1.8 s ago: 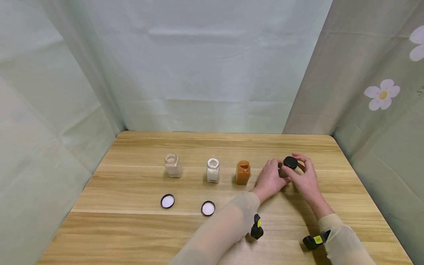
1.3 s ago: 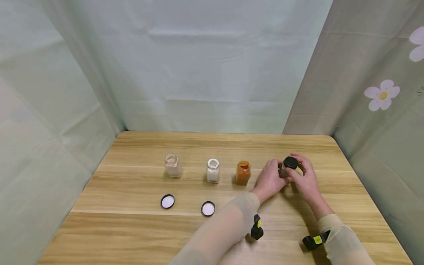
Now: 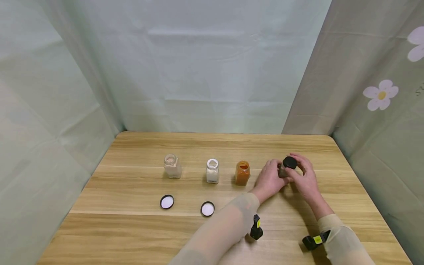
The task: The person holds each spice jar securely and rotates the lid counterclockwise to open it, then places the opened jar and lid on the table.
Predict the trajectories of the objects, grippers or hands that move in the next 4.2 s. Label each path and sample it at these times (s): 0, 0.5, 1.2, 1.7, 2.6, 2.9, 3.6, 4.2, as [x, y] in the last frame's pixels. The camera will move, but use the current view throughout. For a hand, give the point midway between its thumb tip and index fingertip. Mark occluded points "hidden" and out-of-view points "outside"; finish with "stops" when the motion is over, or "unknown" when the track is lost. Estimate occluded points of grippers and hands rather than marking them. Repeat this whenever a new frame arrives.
black jar lid: [290, 163] [290, 163] [290, 162] [290, 161] [308, 164] [308, 167] [306, 177] [296, 199]
right hand: [281, 162] [282, 161] [282, 161] [282, 160] [298, 164] [299, 168] [298, 178] [287, 198]

